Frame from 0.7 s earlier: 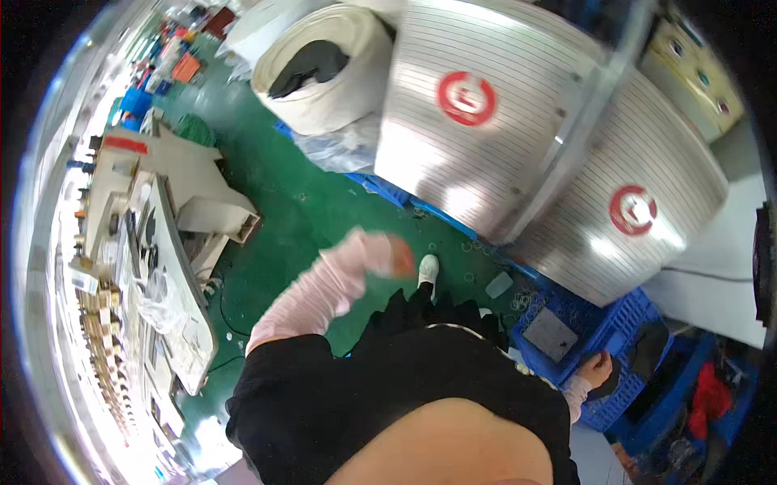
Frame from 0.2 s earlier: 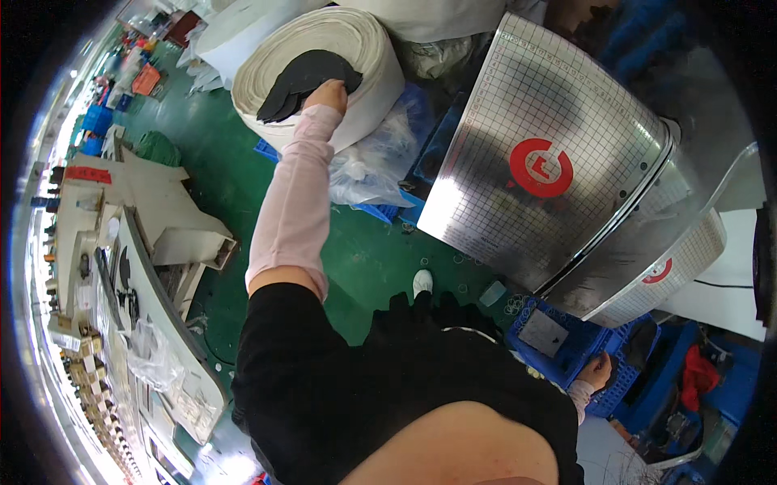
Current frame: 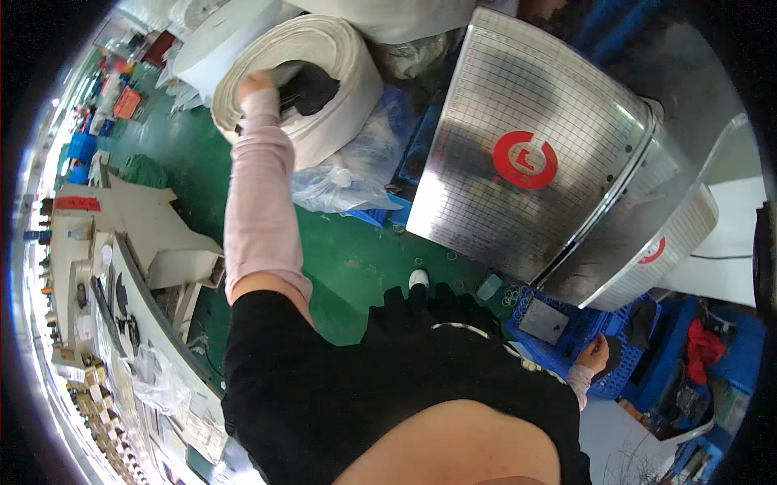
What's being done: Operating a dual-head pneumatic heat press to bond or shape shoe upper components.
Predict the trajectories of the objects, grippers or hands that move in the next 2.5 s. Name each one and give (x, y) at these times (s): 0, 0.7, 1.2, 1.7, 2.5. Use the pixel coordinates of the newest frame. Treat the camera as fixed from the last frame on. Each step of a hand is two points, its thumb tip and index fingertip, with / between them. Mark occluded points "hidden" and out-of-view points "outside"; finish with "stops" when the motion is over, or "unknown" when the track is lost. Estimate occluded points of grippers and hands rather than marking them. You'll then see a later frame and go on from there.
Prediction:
black curved shoe upper piece: (279, 80) (592, 79) (637, 135) (614, 149) (617, 102)
left hand: (256, 73)/(258, 78) (589, 101)/(601, 86) (615, 124)/(632, 104) (581, 141)/(605, 118) (606, 120)/(625, 88)
right hand: (595, 340)/(600, 333) (591, 349)/(595, 344) (630, 295)/(642, 283) (647, 196)/(657, 174) (653, 172)/(666, 150)

